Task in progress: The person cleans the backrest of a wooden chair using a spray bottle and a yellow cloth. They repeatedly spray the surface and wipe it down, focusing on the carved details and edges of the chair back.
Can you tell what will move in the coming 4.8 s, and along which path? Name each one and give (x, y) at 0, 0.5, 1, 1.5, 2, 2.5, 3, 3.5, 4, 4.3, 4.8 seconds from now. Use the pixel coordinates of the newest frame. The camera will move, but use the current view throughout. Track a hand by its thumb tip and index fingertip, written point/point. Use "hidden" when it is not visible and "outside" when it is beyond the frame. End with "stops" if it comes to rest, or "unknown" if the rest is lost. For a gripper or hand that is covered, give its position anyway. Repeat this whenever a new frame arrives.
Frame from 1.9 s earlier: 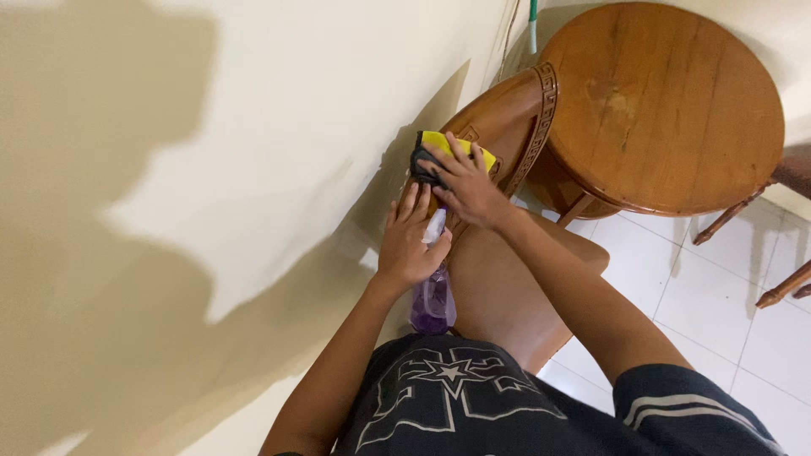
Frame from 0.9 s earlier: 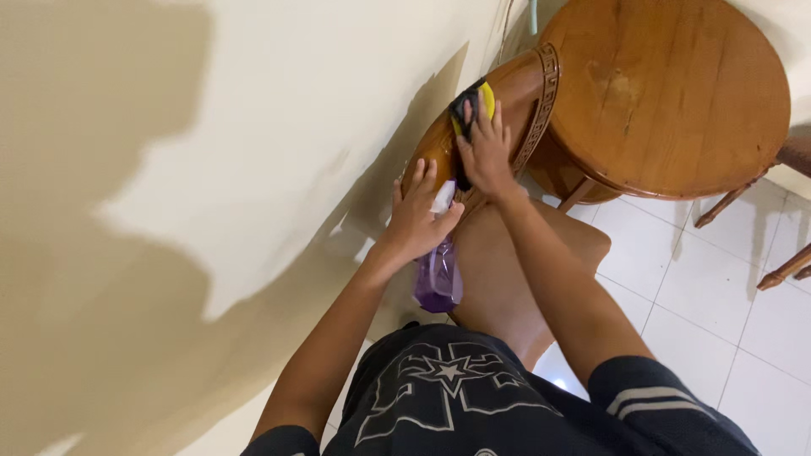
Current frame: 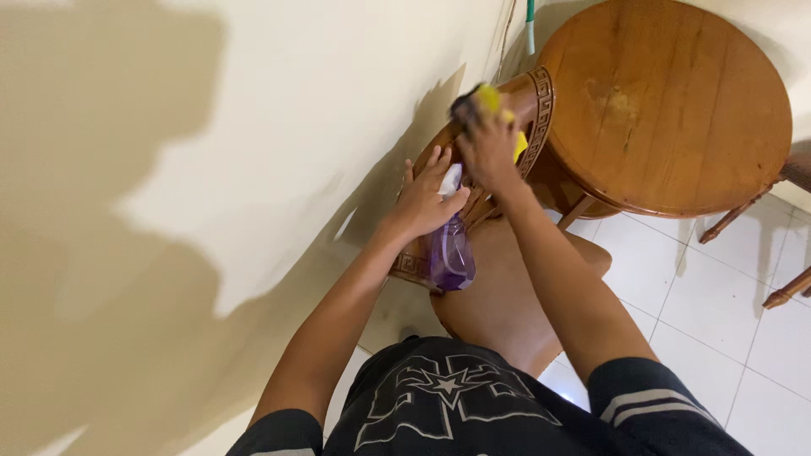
purple spray bottle: (450, 241) (447, 240) (445, 238) (447, 235) (448, 235) (447, 232) (433, 235) (417, 264) (422, 260) (427, 265) (432, 259)
yellow and dark gray cloth: (484, 114) (488, 111) (486, 109) (512, 86) (522, 102) (499, 133) (483, 198) (477, 217) (486, 213) (490, 211) (491, 203)
left hand: (467, 193)/(447, 153) (461, 193)/(456, 166) (455, 191)/(452, 172) (456, 191)/(454, 184) (457, 189)/(454, 177) (456, 186)/(449, 164) (455, 192)/(466, 174) (457, 223)/(464, 220) (465, 220)/(466, 221) (474, 217)/(467, 222) (477, 212)/(470, 217)
right hand: (463, 133)/(467, 105) (468, 143)/(466, 108) (472, 141)/(472, 104) (490, 114)/(501, 76) (489, 119)/(512, 79) (477, 152)/(499, 119) (510, 177)/(487, 174) (487, 208)/(482, 204) (498, 204)/(494, 196) (503, 201)/(499, 197) (506, 191)/(500, 183)

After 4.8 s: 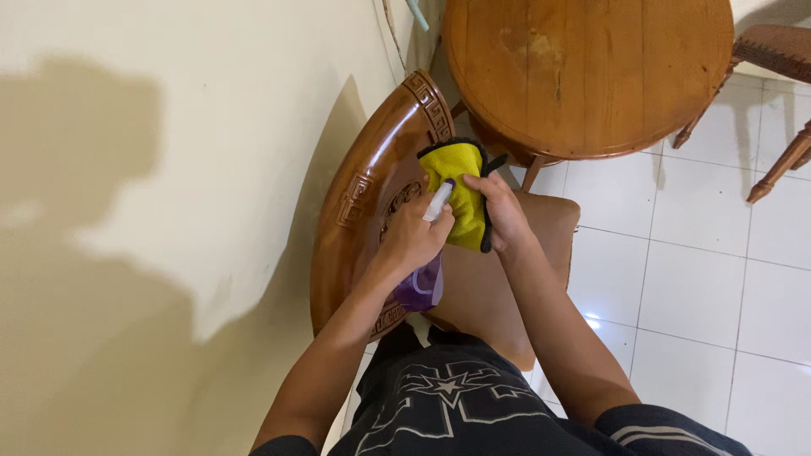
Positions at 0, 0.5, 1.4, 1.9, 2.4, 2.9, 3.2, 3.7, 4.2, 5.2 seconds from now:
purple spray bottle: (422, 266) (421, 260) (415, 231) (414, 230) (414, 234) (411, 235) (411, 234) (412, 232) (413, 231) (407, 223)
yellow and dark gray cloth: (459, 190) (462, 183) (444, 125) (441, 117) (446, 135) (433, 116) (430, 118) (421, 109) (434, 113) (448, 158)
left hand: (447, 208)/(444, 212) (448, 204)/(449, 202) (422, 184)/(416, 169) (416, 180)/(412, 164) (416, 184)/(411, 160) (415, 184)/(412, 165) (416, 183)/(410, 161) (416, 184)/(411, 174) (416, 180)/(411, 164) (414, 174)/(406, 155)
right hand: (468, 174)/(461, 167) (473, 170)/(460, 163) (436, 158)/(430, 113) (433, 151)/(431, 102) (423, 167)/(439, 123) (426, 150)/(412, 111) (418, 141)/(397, 118) (413, 121)/(408, 106) (421, 146)/(403, 111) (463, 179)/(443, 143)

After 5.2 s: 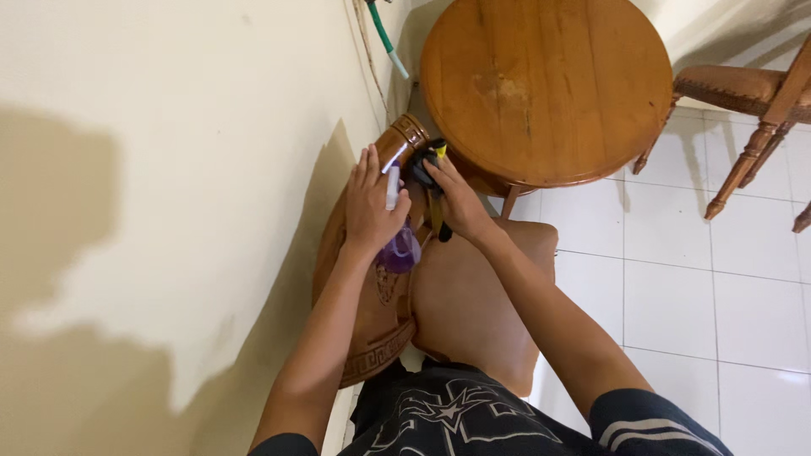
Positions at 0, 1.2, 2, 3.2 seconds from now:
purple spray bottle: (398, 236) (428, 310) (495, 318) (505, 308)
yellow and dark gray cloth: (432, 175) (458, 280) (515, 266) (520, 254)
left hand: (402, 190)/(394, 173) (447, 284)/(444, 258) (517, 284)/(505, 271) (534, 280)/(513, 267)
right hand: (448, 194)/(427, 162) (464, 272)/(461, 237) (518, 288)/(543, 238) (531, 284)/(558, 239)

